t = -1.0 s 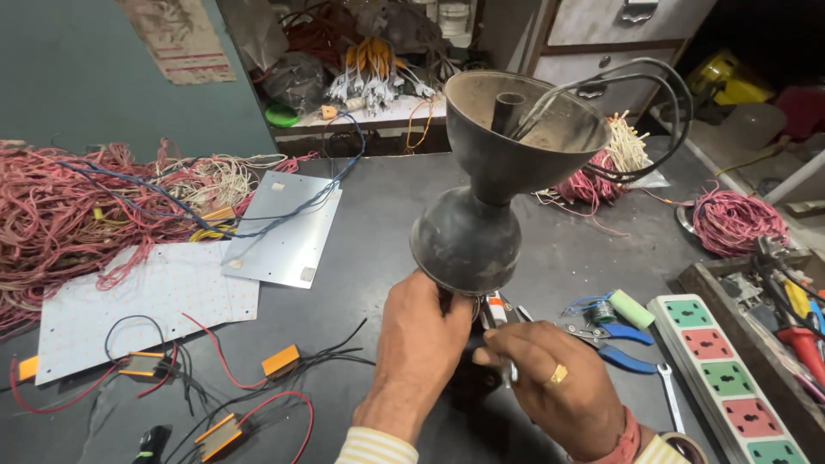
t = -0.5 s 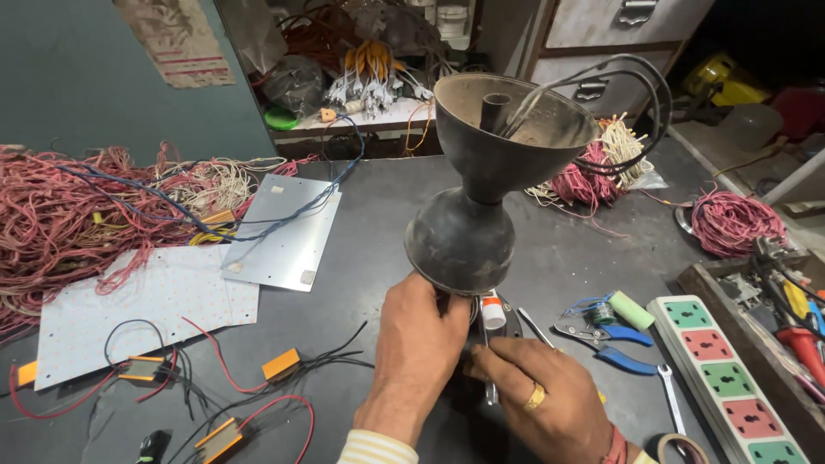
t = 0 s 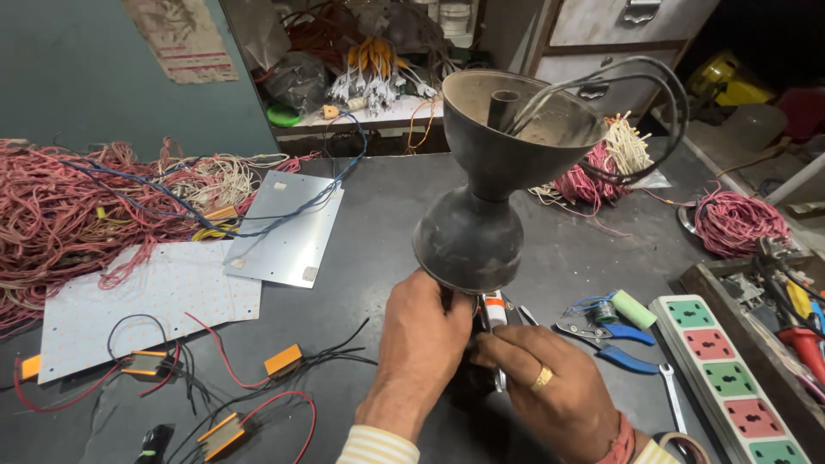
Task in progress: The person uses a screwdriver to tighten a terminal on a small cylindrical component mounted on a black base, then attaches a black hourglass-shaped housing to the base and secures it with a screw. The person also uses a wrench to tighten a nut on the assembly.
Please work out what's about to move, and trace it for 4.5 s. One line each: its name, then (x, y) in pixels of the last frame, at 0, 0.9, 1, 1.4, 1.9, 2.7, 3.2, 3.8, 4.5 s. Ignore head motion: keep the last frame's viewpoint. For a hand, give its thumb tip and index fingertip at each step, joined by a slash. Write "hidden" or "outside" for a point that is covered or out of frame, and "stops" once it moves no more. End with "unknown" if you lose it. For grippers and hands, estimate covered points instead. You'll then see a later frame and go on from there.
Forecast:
black ceiling fan assembly with hourglass-shaped housing: (472, 235) (462, 235) (441, 235) (442, 242) (424, 242) (432, 235) (417, 229) (406, 229) (383, 226)
silver wrench: (494, 348) (589, 365) (603, 271) (577, 296) (560, 309) (569, 306) stops
red-handled screwdriver: hidden (527, 384) (527, 384) (527, 384) (527, 384) (527, 384) (588, 304) (530, 317) (509, 336)
left hand: (468, 281)/(459, 287) (462, 281)/(453, 282) (452, 277)/(442, 282) (463, 290)/(441, 275) (456, 279)/(425, 276) (450, 279)/(427, 276) (445, 268)/(422, 276) (433, 270)/(405, 278) (421, 261)/(393, 273)
right hand: (507, 356)/(486, 339) (520, 346)/(526, 331) (584, 283)/(582, 276) (572, 301)/(569, 294) (556, 316)/(559, 308) (535, 375)/(551, 361) (581, 315)/(576, 315) (489, 328)/(471, 305) (481, 347)/(478, 326)

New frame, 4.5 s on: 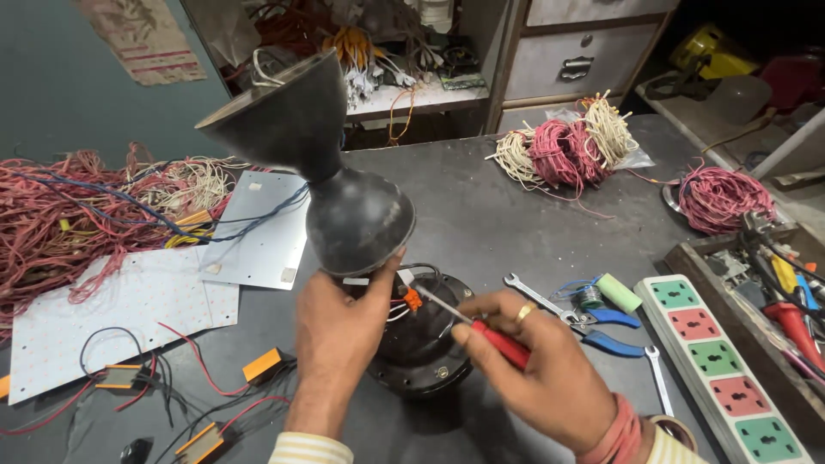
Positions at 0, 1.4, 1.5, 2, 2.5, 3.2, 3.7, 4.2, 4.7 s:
black ceiling fan assembly with hourglass-shaped housing: (360, 223) (370, 221) (366, 221) (375, 221) (377, 221) (386, 223) (386, 223) (393, 227) (404, 241)
red-handled screwdriver: (483, 331) (501, 336) (491, 334) (486, 331) (482, 335) (484, 340) (558, 308) (517, 344) hidden
left hand: (400, 256)/(374, 269) (407, 258)/(377, 270) (407, 256)/(379, 266) (411, 258)/(381, 271) (411, 258)/(377, 281) (418, 261)/(390, 280) (412, 257)/(388, 273) (412, 271)/(390, 280) (408, 286)/(391, 286)
right hand: (465, 340)/(462, 319) (466, 319)/(464, 314) (459, 326)/(457, 309) (458, 332)/(464, 311) (461, 343)/(462, 319) (461, 338)/(469, 319) (538, 294)/(544, 268) (511, 308)/(514, 299) (455, 320)/(452, 319)

